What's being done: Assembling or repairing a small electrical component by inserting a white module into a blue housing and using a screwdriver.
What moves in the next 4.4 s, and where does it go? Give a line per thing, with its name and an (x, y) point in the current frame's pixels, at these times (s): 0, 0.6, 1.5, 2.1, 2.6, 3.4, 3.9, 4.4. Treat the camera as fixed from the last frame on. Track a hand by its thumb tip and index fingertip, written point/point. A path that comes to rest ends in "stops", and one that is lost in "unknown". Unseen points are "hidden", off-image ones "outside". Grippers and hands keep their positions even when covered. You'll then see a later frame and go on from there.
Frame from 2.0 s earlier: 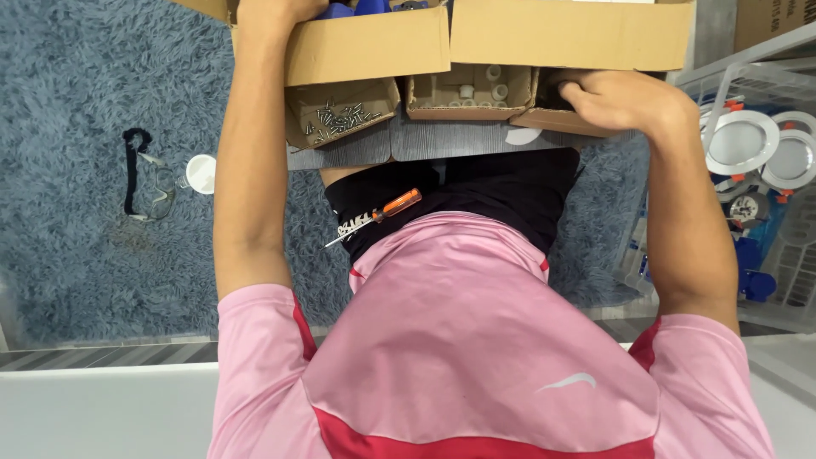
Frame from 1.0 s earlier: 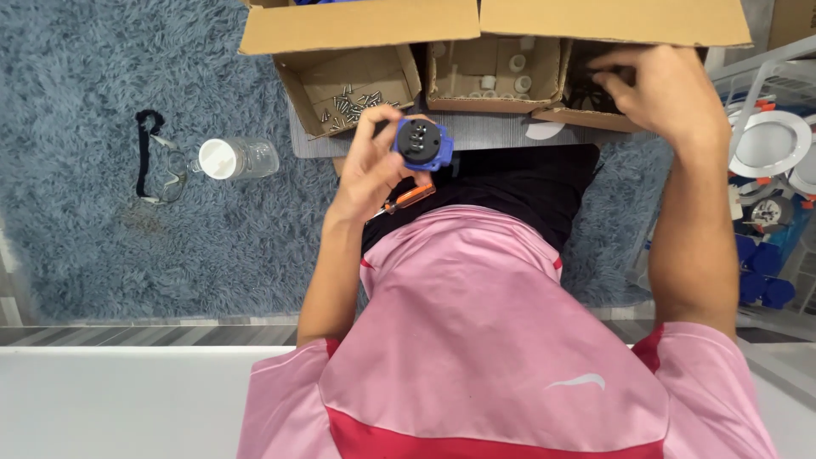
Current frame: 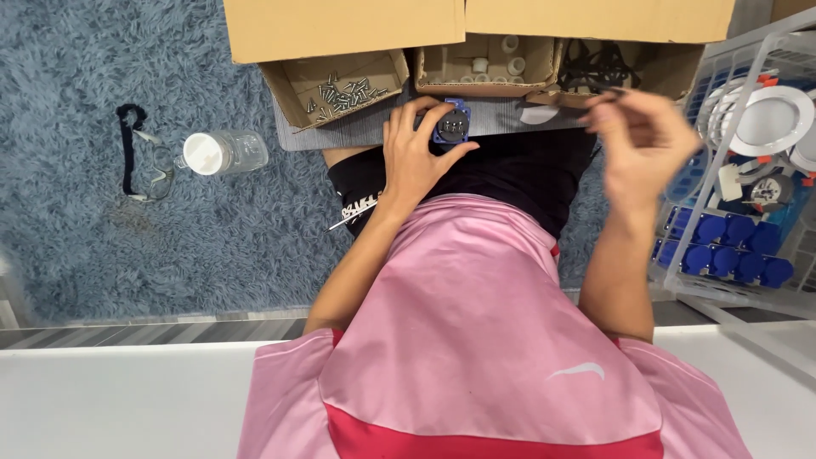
blue socket cover with black terminal insert: (450, 124) (457, 118) (457, 121) (459, 122) (460, 123) (462, 128) (469, 136) (474, 146)
black rubber gasket: (604, 98) (468, 132) (458, 119) (459, 119) (460, 123) (462, 126) (469, 132) (474, 142)
left hand: (477, 143)/(452, 106) (452, 139)/(456, 129) (440, 126)/(448, 126) (444, 130)/(447, 132) (443, 136)/(448, 140) (462, 143)/(451, 110) (465, 153)/(459, 116) (471, 162)/(464, 125)
right hand: (596, 104)/(613, 92) (480, 130)/(479, 128) (475, 128)/(471, 127) (472, 128)/(469, 129) (477, 131)/(473, 133) (483, 119)/(480, 111) (487, 125)/(488, 121) (493, 142)/(497, 132)

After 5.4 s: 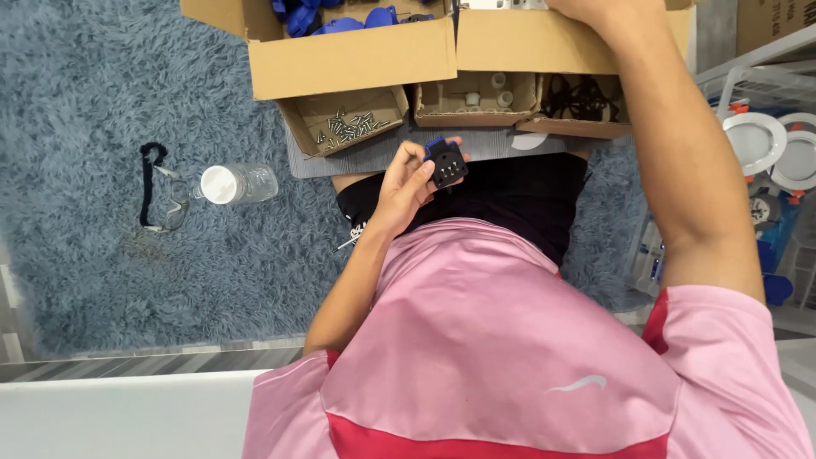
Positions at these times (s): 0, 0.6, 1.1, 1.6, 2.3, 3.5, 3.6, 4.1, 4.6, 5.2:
blue socket cover with black terminal insert: (445, 162) (432, 161) (425, 179) (449, 182) (441, 226) (427, 199) (425, 196) (427, 187) (432, 190) (437, 197)
black rubber gasket: (446, 161) (432, 160) (431, 178) (466, 179) hidden hidden hidden hidden hidden hidden
white socket housing: hidden hidden (488, 160) (483, 169) (452, 198) (431, 171) (430, 167) (430, 162) (432, 165) (434, 171)
small white cable gland: hidden hidden hidden hidden hidden hidden hidden (491, 163) (464, 166) (465, 170)
left hand: (428, 160)/(423, 161) (437, 178)/(419, 132) (444, 204)/(420, 155) (466, 203)/(446, 160) (454, 255)/(455, 165) (452, 220)/(421, 141) (446, 220)/(417, 148) (459, 207)/(437, 142) (464, 211)/(443, 145) (467, 216)/(448, 145)

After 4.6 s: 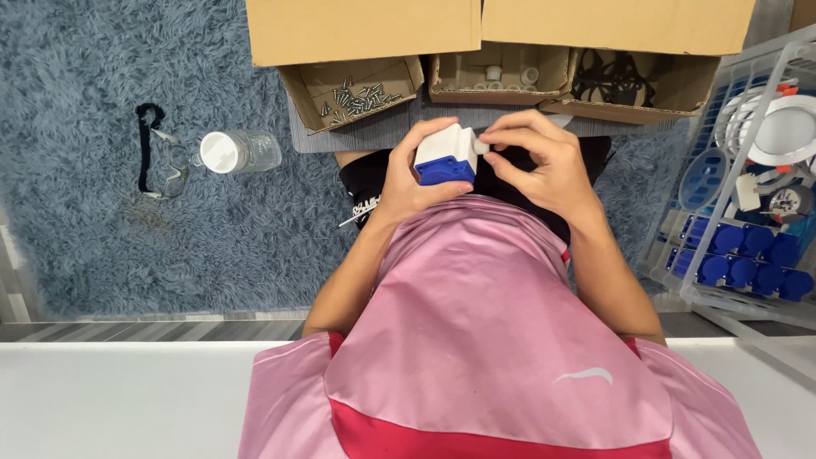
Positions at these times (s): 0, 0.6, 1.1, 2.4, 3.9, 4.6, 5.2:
blue socket cover with black terminal insert: (445, 171) (450, 180) (448, 186) (443, 134) (434, 130) stops
white socket housing: (446, 144) (448, 152) (445, 159) (421, 139) (411, 139) stops
orange-handled screwdriver: (356, 217) (356, 217) (356, 217) (454, 202) (458, 115) (514, 126) (504, 131)
small metal screw: hidden hidden hidden hidden (366, 104) (383, 124) (386, 121)
left hand: (479, 195)/(459, 122) (481, 200)/(465, 122) (475, 198)/(458, 128) (457, 157)/(437, 111) (412, 158)/(390, 126) (377, 128)/(381, 114) (382, 129)/(385, 114)
right hand: (485, 152)/(483, 139) (480, 157)/(483, 147) (479, 141)/(473, 159) (484, 203)/(483, 189) (570, 96)/(589, 75) (640, 107)/(650, 90) (599, 134)/(649, 97)

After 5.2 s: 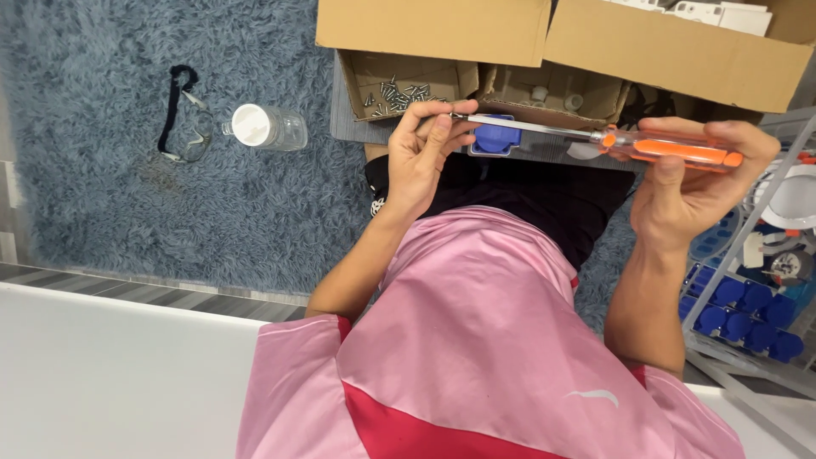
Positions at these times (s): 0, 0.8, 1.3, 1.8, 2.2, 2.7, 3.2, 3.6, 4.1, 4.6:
orange-handled screwdriver: (606, 139) (611, 127) (568, 129) (566, 125) (558, 129) (564, 121) (555, 128) (560, 125) stops
small metal screw: (451, 116) (520, 145) (515, 148) (513, 151) (516, 149) (512, 151) (515, 150) stops
left hand: (444, 123)/(449, 110) (507, 167)/(501, 132) stops
right hand: (662, 164)/(720, 136) (653, 128)/(747, 72) (593, 148)/(642, 60) (532, 113)/(603, 56) (582, 141)/(578, 77) (519, 106)/(589, 51) (561, 140)/(570, 70) (512, 128)/(582, 63) (555, 133)/(560, 78) (568, 141)/(577, 72)

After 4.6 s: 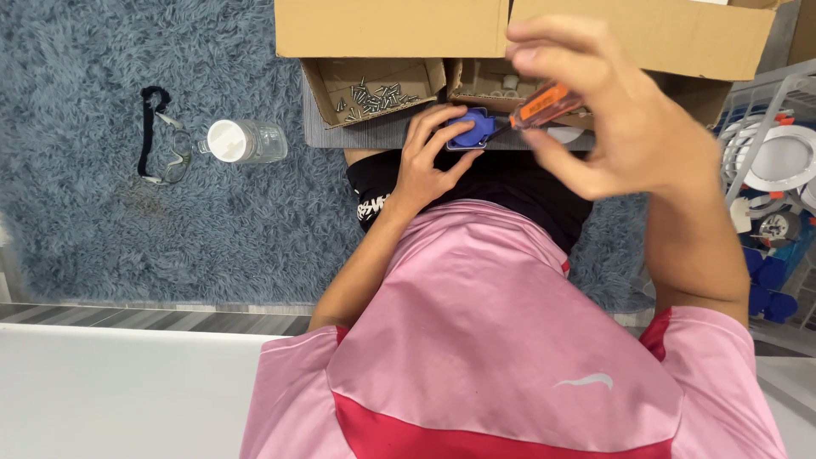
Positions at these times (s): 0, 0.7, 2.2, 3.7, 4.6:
orange-handled screwdriver: (523, 115) (517, 114) (507, 128) (504, 97) (539, 111)
small metal screw: hidden hidden hidden (385, 79) (387, 104)
left hand: (479, 152)/(472, 125) (477, 153)/(471, 125) (479, 151)/(472, 124) (445, 137)/(427, 116) (383, 107)/(385, 93)
right hand: (531, 128)/(524, 59) (475, 109)/(522, 58) (490, 150)/(517, 90) (537, 106)/(592, 102) (593, 125)/(651, 108)

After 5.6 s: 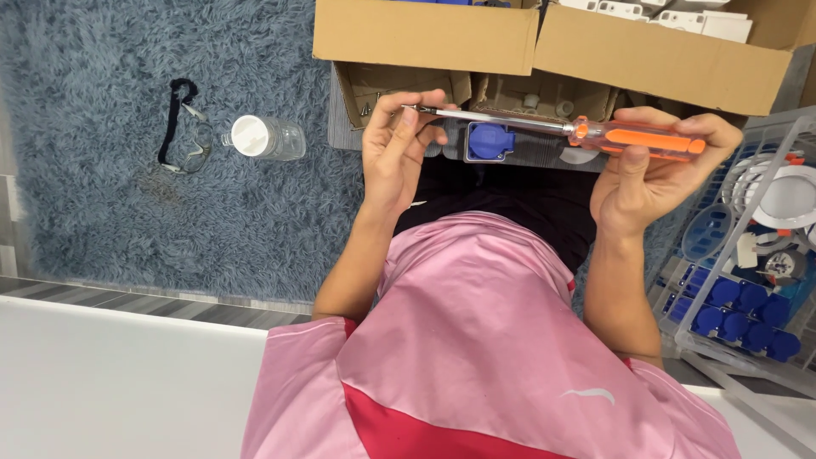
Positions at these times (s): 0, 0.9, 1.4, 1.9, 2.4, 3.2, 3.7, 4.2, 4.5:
orange-handled screwdriver: (576, 131) (582, 138) (632, 131) (579, 85) (559, 86) (565, 92) (567, 92) (568, 87) (567, 86)
small metal screw: (411, 107) (417, 117) (527, 166) (519, 123) (522, 125) (530, 127) stops
left hand: (409, 114)/(415, 99) (417, 125)/(421, 109) (468, 167)/(470, 141) (486, 167)/(481, 136) stops
right hand: (633, 149)/(689, 129) (630, 158)/(694, 136) (689, 107)/outside (585, 72)/(674, 4) (555, 87)/(597, 14) (563, 104)/(568, 22) (506, 99)/(572, 21) (547, 86)/(570, 20) (537, 95)/(575, 13)

